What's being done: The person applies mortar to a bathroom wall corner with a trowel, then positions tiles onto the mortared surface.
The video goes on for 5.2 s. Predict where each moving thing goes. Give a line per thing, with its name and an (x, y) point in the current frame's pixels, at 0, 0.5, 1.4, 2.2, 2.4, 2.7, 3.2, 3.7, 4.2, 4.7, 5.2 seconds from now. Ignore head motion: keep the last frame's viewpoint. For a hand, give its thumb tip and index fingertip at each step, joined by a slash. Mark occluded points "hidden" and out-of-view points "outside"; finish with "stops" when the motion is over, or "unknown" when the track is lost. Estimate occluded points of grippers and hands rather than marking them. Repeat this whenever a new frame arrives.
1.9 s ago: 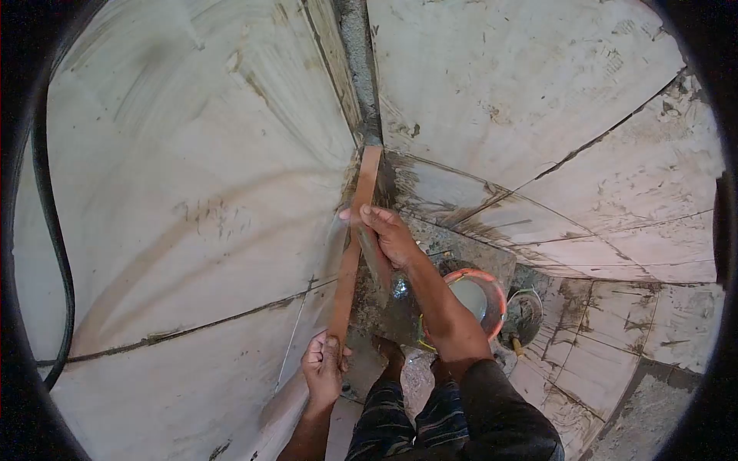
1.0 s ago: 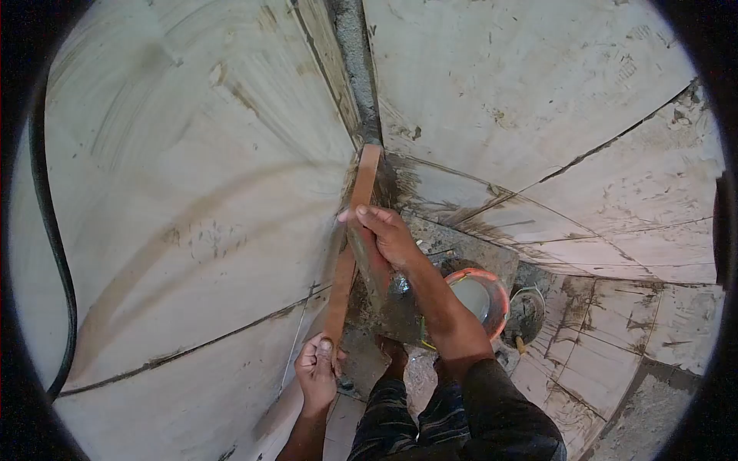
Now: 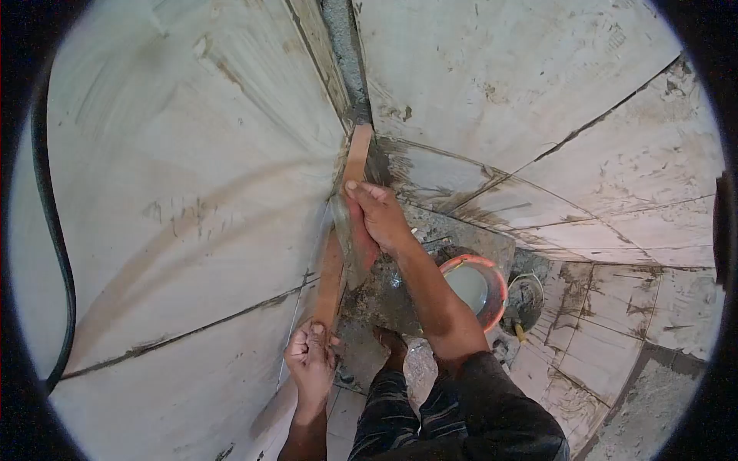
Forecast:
long narrow tile strip: (337, 230) (335, 233) (343, 244) (372, 280) (388, 303) (435, 331) (493, 345) (509, 345) (503, 346) (505, 331) (497, 332)
flat red mortar scraper: (355, 237) (353, 246) (362, 252) (383, 295) (395, 313) (442, 330) (534, 351) (518, 307) (523, 299) (525, 312) (518, 299)
left hand: (317, 328)/(325, 325) (313, 334)/(320, 329) (314, 334)/(323, 334) (348, 370)/(351, 368) (363, 373)/(368, 375) (403, 372)/(413, 375) (479, 366)/(480, 369) (509, 361)/(503, 368) (508, 359)/(497, 367) (511, 353)/(500, 360) (504, 355)/(491, 363)
right hand: (351, 186)/(342, 203) (347, 194)/(340, 211) (355, 203)/(345, 215) (381, 249)/(371, 257) (397, 272)/(392, 281) (451, 295)/(440, 303) (542, 344)/(536, 342) (518, 307)/(518, 304) (522, 300)/(521, 299) (525, 316)/(526, 310) (513, 301)/(516, 298)

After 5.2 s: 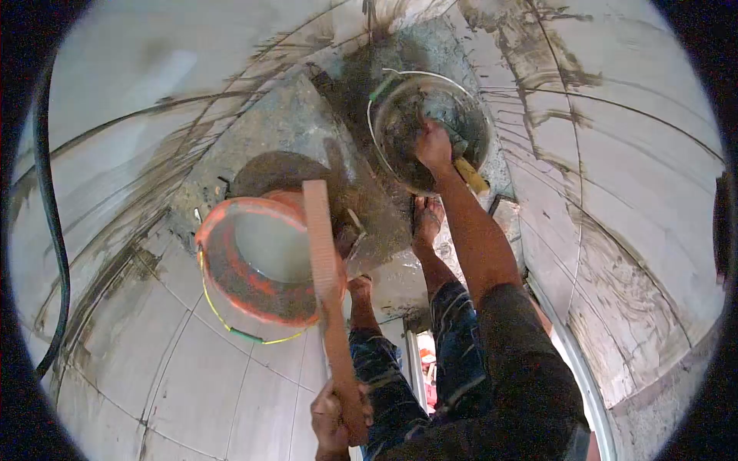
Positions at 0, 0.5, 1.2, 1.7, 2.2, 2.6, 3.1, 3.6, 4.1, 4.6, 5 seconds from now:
long narrow tile strip: (331, 311) (376, 289) (422, 278) (460, 321) (441, 308) (451, 312) (410, 278) (383, 247) (407, 249) (475, 283) (463, 247)
flat red mortar scraper: (423, 122) (401, 138) (485, 161) (508, 189) (530, 184) (479, 228) (455, 153) (399, 123) (433, 157) (506, 263) (501, 234)
left hand: (324, 398)/(350, 378) (374, 365)/(387, 345) (404, 334)/(411, 302) (426, 402)/(433, 356) (407, 403)/(417, 358) (417, 400)/(436, 352) (387, 373)/(407, 343) (381, 334)/(382, 311) (389, 328)/(403, 302) (438, 366)/(458, 323) (426, 359)/(434, 300)
right hand: (415, 135)/(421, 122) (410, 138)/(406, 133) (496, 175)/(489, 157) (519, 230)/(510, 208) (525, 226)/(531, 193) (484, 271)/(486, 246) (462, 165)/(459, 153) (404, 133)/(402, 126) (449, 164)/(439, 157) (517, 293)/(518, 277) (507, 273)/(500, 249)

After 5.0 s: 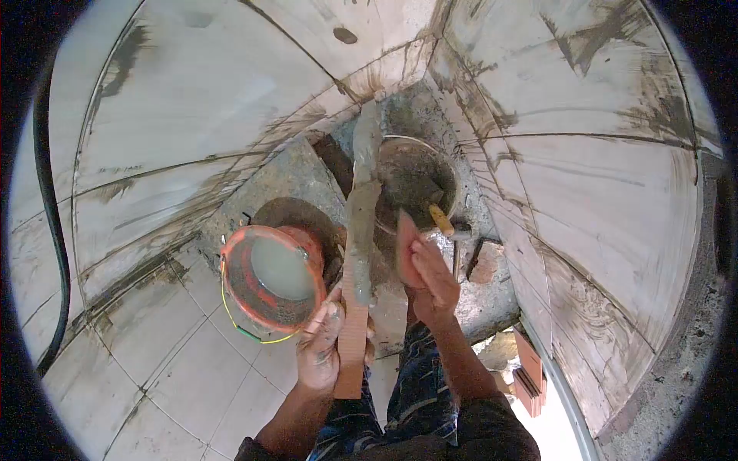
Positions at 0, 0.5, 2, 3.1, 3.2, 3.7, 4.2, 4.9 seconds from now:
long narrow tile strip: (360, 248) (361, 235) (368, 238) (338, 235) (334, 232) (342, 246) (369, 270) (366, 263)
flat red mortar scraper: (407, 248) (402, 208) (435, 253) (407, 211) (394, 187) (395, 207) (393, 364) (467, 299)
left hand: (327, 306)/(349, 283) (335, 291)/(359, 273) (345, 287)/(355, 271) (321, 280)/(330, 263) (319, 281)/(327, 264) (324, 286)/(335, 274) (342, 298)/(364, 281) (354, 280)/(359, 271)
right hand: (413, 276)/(408, 259) (409, 227)/(407, 208) (447, 271)/(441, 261) (416, 223)/(415, 217) (401, 198)/(402, 195) (400, 209)/(402, 211) (408, 394)/(402, 378) (466, 332)/(459, 320)

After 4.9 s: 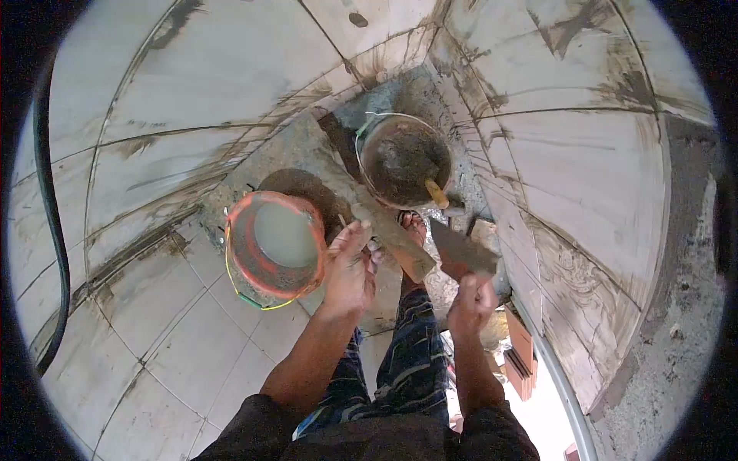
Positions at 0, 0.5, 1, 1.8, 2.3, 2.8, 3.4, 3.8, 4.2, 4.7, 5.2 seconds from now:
long narrow tile strip: (371, 214) (379, 224) (390, 203) (347, 207) (350, 209) (383, 210) (390, 204) (369, 204) (327, 270) hidden hidden
flat red mortar scraper: (461, 252) (424, 186) (411, 160) (385, 159) (392, 180) (449, 290) (448, 254) (398, 176) hidden hidden hidden
left hand: (360, 229)/(364, 222) (372, 261)/(375, 260) (377, 249)/(380, 247) (329, 247)/(333, 247) (332, 243)/(339, 242) (364, 226)/(375, 225) (365, 207)/(376, 209) (338, 232)/(354, 228) (274, 335)/(297, 323) outside (132, 381)/(127, 380)
right hand: (462, 283)/(454, 274) (430, 193)/(430, 189) (415, 168)/(412, 160) (391, 165)/(392, 161) (396, 178)/(394, 179) (469, 303)/(458, 287) (446, 263)/(448, 249) (399, 182)/(403, 174) (429, 144)/(404, 128) unknown

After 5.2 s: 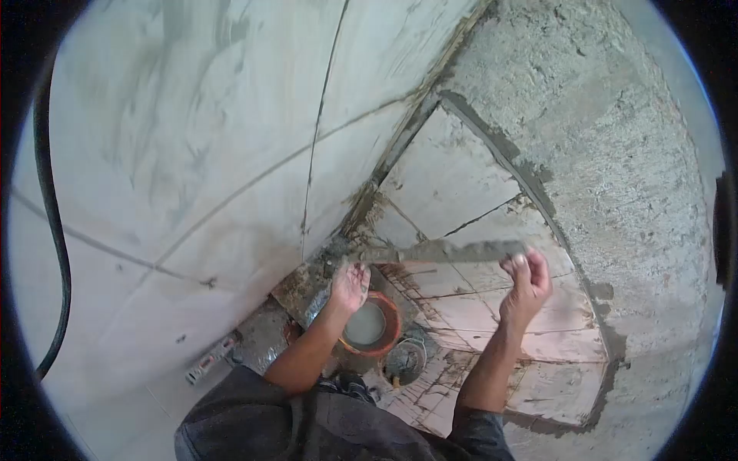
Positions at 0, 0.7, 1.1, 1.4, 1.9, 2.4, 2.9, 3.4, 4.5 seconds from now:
long narrow tile strip: (441, 251) (401, 150) (400, 143) (401, 139) stops
left hand: (345, 258)/(358, 262) (370, 190)/(378, 190) (371, 185)/(378, 187) (373, 184)/(377, 187) (370, 185)/(370, 187) (374, 182)/(375, 189) (377, 186)/(377, 185) (380, 179)/(377, 186) (379, 179)/(377, 187)
right hand: (522, 256)/(525, 249) (426, 108)/(445, 117) (425, 101)/(440, 110) (434, 97)/(442, 102) (435, 95)/(442, 97) (440, 95)/(443, 96) (446, 98)/(444, 97) (448, 92)/(446, 95) (443, 94)/(443, 95)

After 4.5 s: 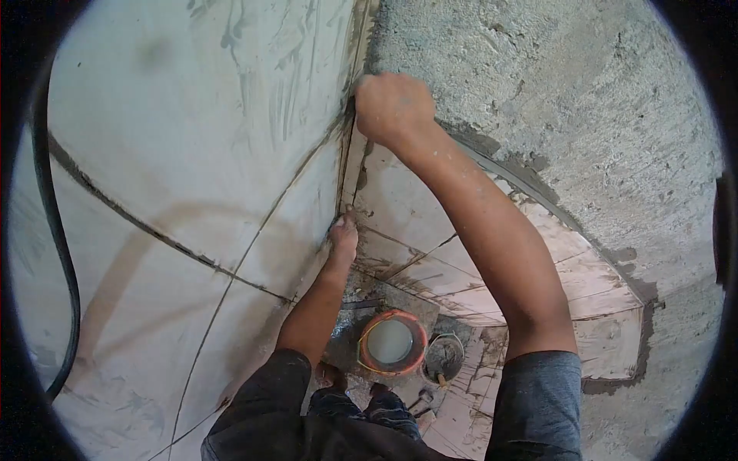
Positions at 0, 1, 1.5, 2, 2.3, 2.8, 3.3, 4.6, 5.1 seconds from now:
left hand: (346, 209)/(348, 215) (354, 217)/(353, 215) (349, 210)/(350, 213) (350, 208)/(350, 216) (350, 208)/(348, 216) (348, 208)/(350, 213) (355, 223)/(346, 222) (358, 228)/(344, 217) (353, 230)/(340, 219)
right hand: (374, 108)/(375, 107) (376, 105)/(378, 108) (373, 101)/(377, 99) (372, 107)/(379, 109) (392, 104)/(399, 105) (395, 121)/(380, 112) (381, 129)/(373, 118) (382, 129)/(371, 114) (382, 124)/(366, 109)

